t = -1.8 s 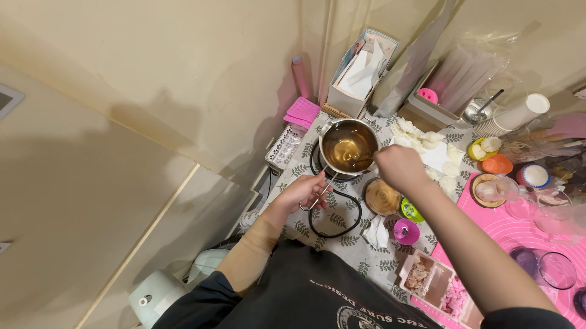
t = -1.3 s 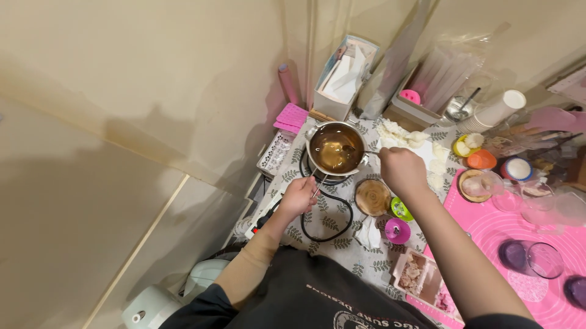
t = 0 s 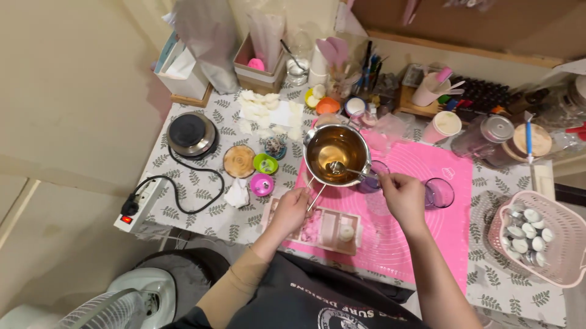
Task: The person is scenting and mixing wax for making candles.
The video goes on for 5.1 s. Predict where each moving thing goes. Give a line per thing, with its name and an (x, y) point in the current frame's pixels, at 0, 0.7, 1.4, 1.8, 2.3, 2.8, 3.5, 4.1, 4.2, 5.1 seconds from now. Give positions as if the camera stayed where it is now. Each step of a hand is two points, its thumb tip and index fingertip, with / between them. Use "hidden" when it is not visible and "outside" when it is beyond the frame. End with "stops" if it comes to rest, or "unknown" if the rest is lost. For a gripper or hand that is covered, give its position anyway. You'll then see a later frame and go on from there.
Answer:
steel melting pot with wire handle: (336, 156) (343, 161) (335, 154) (338, 154) (354, 161) (359, 162) (359, 160) (357, 157) (357, 157) (375, 166)
long metal spoon: (356, 172) (386, 181) (401, 185) (404, 181) (383, 174) (376, 178) (416, 189) (422, 190) (421, 189) (394, 184)
left hand: (309, 189)/(311, 204) (315, 191)/(316, 206) (311, 187)/(314, 201) (313, 187)/(315, 201) (327, 190)/(327, 206) (330, 192)/(330, 207) (331, 191)/(332, 205) (330, 188)/(332, 202) (330, 188)/(332, 202) (344, 194)/(342, 209)
right hand: (382, 172)/(383, 183) (414, 189)/(407, 197) (420, 192)/(423, 195) (423, 191)/(425, 193) (405, 182)/(407, 185) (401, 185)/(395, 194) (442, 203)/(435, 209) (438, 203)/(440, 206) (436, 204)/(438, 207) (415, 191)/(413, 199)

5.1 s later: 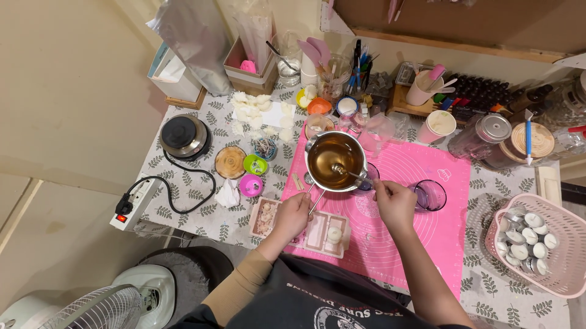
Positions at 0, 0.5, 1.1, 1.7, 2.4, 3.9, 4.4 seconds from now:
steel melting pot with wire handle: (335, 162) (333, 160) (325, 157) stops
long metal spoon: (356, 176) (363, 173) (387, 185) (384, 173) (343, 178) (379, 168) (347, 176)
right hand: (376, 180)/(376, 188) (388, 180)/(381, 189) (409, 195)/(404, 200) (405, 185)/(404, 187) (364, 180)/(362, 190) (398, 180)/(398, 181) (363, 177)/(367, 183)

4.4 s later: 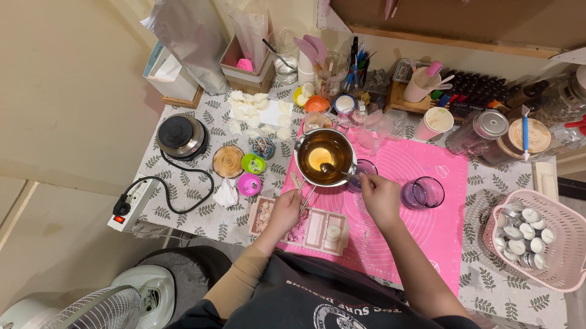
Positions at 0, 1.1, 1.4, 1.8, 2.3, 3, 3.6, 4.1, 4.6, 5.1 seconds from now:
long metal spoon: (345, 174) (384, 182) (382, 178) (371, 163) (343, 173) (367, 172) (380, 182) (369, 167) (345, 173) (349, 171)
right hand: (361, 175)/(365, 181) (407, 189)/(404, 194) (398, 188)/(403, 193) (394, 172)/(395, 174) (362, 174)/(366, 181) (391, 177)/(385, 187) (397, 190)/(401, 196) (392, 177)/(392, 178) (363, 174)/(367, 181) (375, 174)/(369, 185)

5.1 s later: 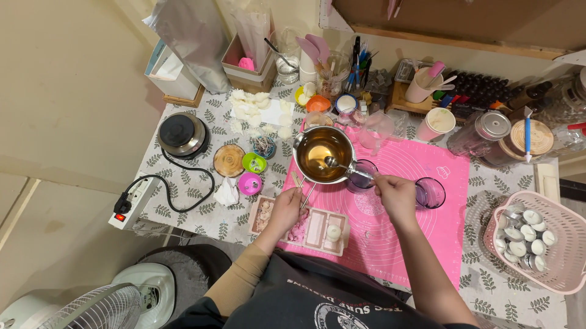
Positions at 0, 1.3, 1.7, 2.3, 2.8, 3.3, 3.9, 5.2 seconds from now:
long metal spoon: (352, 170) (378, 161) (352, 174) (352, 175) (381, 176) (384, 180) (376, 165) (381, 172)
right hand: (377, 173)/(372, 184) (402, 170)/(403, 172) (369, 173)/(373, 177) (378, 175)/(373, 187) (408, 180)/(403, 192) (407, 189)/(410, 188) (401, 175)/(401, 175) (407, 179)/(401, 189)

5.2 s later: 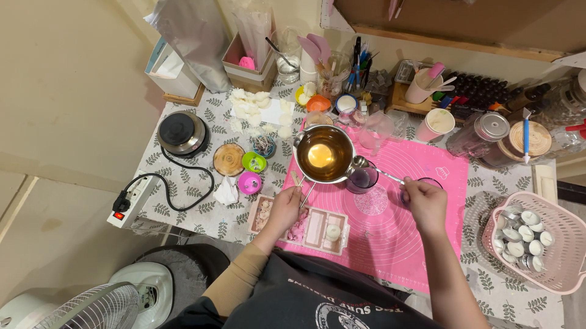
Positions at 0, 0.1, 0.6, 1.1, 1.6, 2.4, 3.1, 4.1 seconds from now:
long metal spoon: (381, 172) (384, 174) (385, 179) (379, 167) (350, 174) (379, 170) (386, 179) (350, 173)
right hand: (407, 178)/(400, 188) (411, 181)/(405, 191) (404, 188)/(406, 190) (404, 178)/(403, 178) (371, 174)/(371, 182) (407, 176)/(401, 187) (408, 191)/(410, 191) (372, 173)/(373, 180)

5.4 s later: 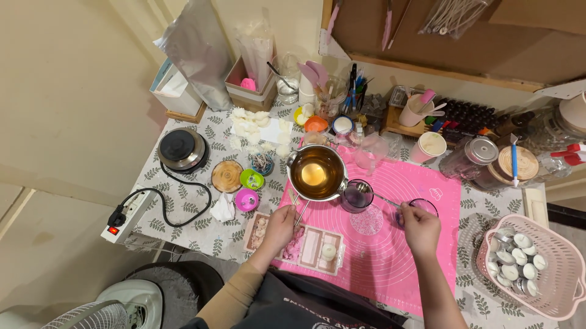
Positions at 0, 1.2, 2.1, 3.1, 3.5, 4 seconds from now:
long metal spoon: (381, 197) (347, 188) (361, 191) (374, 195) (372, 198) (372, 185)
right hand: (404, 204)/(400, 212) (367, 193)/(369, 196) (385, 195)/(380, 204) (393, 196)/(392, 205) (388, 200)/(392, 205) (393, 191)/(396, 194)

